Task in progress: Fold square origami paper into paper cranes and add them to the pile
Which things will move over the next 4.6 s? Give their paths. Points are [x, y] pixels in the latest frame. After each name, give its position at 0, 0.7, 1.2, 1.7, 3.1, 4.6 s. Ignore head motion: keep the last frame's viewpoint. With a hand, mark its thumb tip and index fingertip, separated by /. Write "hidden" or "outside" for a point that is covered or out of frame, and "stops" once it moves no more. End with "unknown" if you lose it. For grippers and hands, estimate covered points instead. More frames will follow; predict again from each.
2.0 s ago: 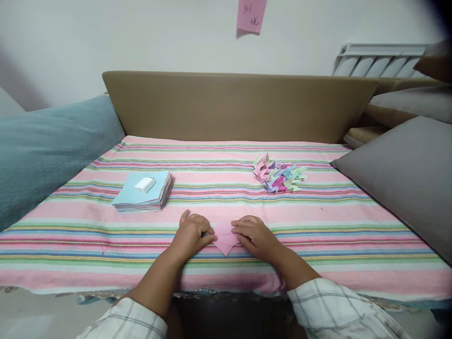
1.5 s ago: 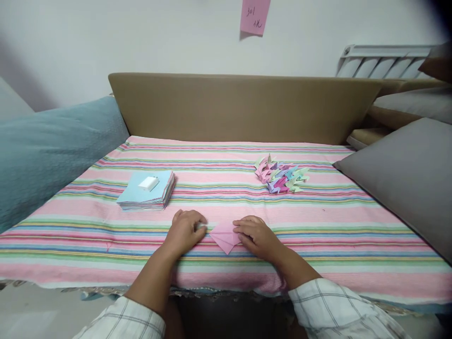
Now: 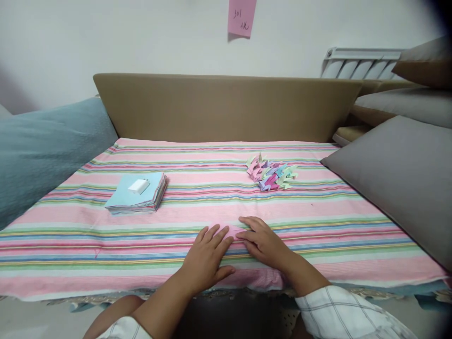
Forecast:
pink origami paper: [233, 232] [229, 239] [223, 237] [219, 237] [220, 233] [233, 223]
left hand: [233, 271]/[235, 239] [232, 271]/[235, 238] [223, 274]/[230, 240] [210, 263]/[213, 238] [212, 238]/[218, 231] [234, 258]/[234, 228]
right hand: [246, 241]/[236, 236] [233, 254]/[225, 228] [228, 267]/[225, 232] [228, 264]/[224, 232] [228, 253]/[225, 231] [244, 215]/[240, 213]

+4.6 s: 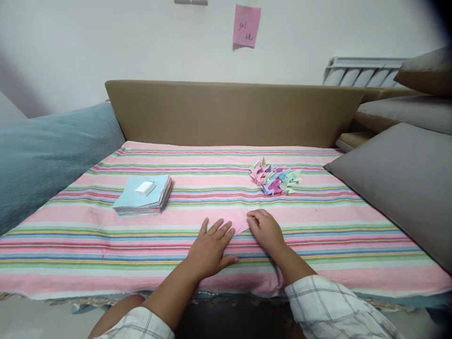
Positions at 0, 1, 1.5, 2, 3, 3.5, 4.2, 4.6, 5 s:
pink origami paper: [237, 226] [225, 228] [223, 232] [222, 230] [224, 227] [225, 228] [228, 227] stops
left hand: [238, 261]/[238, 231] [213, 230]/[216, 222] [214, 233]/[218, 233] [217, 237]/[222, 232] [229, 249]/[227, 222] [231, 249]/[226, 225] [231, 246]/[230, 218] [232, 240]/[231, 220] [232, 238]/[232, 223]
right hand: [248, 219]/[245, 216] [238, 235]/[232, 226] [232, 234]/[227, 231] [231, 236]/[228, 229] [233, 235]/[229, 228] [233, 234]/[231, 232] [234, 234]/[231, 227] stops

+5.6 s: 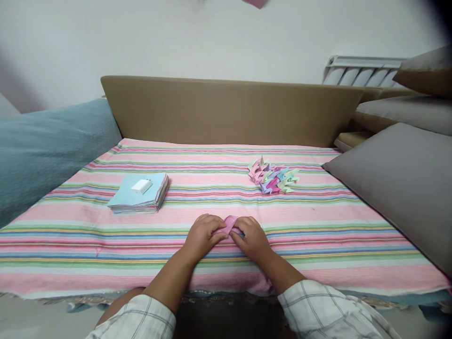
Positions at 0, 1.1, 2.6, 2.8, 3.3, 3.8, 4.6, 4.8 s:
left hand: [228, 236]/[227, 227] [224, 231]/[230, 224] [224, 234]/[224, 232] [225, 235]/[225, 230] [228, 238]/[229, 229] [226, 235]/[230, 226] [221, 231]/[223, 230] [218, 231]/[217, 233]
right hand: [231, 232]/[231, 230] [239, 225]/[237, 219] [235, 239]/[228, 238] [236, 240]/[228, 241] [237, 232]/[232, 226] [239, 230]/[236, 225] [241, 228]/[236, 228] [243, 227]/[236, 227]

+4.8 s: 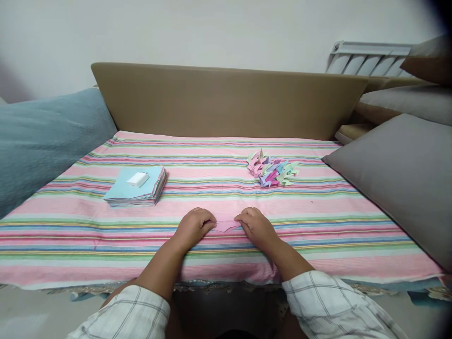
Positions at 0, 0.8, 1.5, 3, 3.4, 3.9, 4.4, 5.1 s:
pink origami paper: [226, 226] [220, 228] [223, 228] [223, 229] [220, 228] [222, 224] [226, 219] [235, 219]
left hand: [216, 224]/[215, 225] [212, 224]/[213, 225] [216, 238]/[227, 220] [216, 252]/[222, 229] [212, 232]/[213, 224] [213, 223]/[215, 221] [208, 215]/[208, 204] [234, 252]/[235, 225]
right hand: [241, 219]/[234, 219] [235, 236]/[225, 235] [235, 235]/[226, 234] [225, 256]/[224, 223] [225, 252]/[224, 223] [231, 233]/[227, 222] [237, 218]/[234, 213] [239, 216]/[238, 207]

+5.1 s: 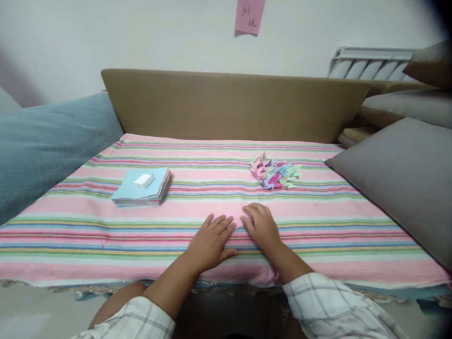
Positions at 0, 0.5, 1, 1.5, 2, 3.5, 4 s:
pink origami paper: [238, 220] [234, 231] [234, 231] [239, 226] [237, 228] [231, 225] [231, 223]
left hand: [237, 254]/[239, 226] [237, 253]/[239, 226] [237, 252]/[239, 226] [237, 252]/[239, 226] [238, 252]/[239, 226] [229, 227]/[225, 227] [225, 224]/[223, 227]
right hand: [242, 218]/[241, 209] [224, 242]/[227, 214] [226, 240]/[229, 214] [237, 240]/[242, 216] [237, 251]/[237, 221] [236, 228]/[235, 227] [237, 223]/[235, 226]

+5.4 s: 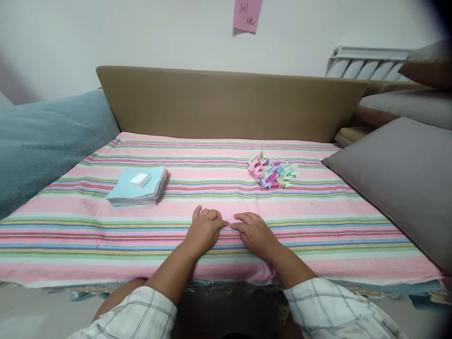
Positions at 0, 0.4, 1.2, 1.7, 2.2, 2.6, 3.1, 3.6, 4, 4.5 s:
left hand: [220, 225]/[230, 224] [218, 224]/[225, 227] [226, 236]/[235, 232] [221, 232]/[231, 223] [229, 238]/[229, 230] [217, 233]/[227, 232] [221, 232]/[225, 231] [222, 229]/[222, 233] [220, 228]/[224, 226] [220, 232]/[227, 232]
right hand: [242, 231]/[229, 226] [244, 230]/[231, 226] [247, 222]/[238, 219] [236, 239]/[230, 240] [243, 228]/[234, 225] [235, 235]/[232, 230] [231, 233]/[232, 230] [231, 228]/[233, 230] [231, 228]/[231, 224] [232, 228]/[227, 223]

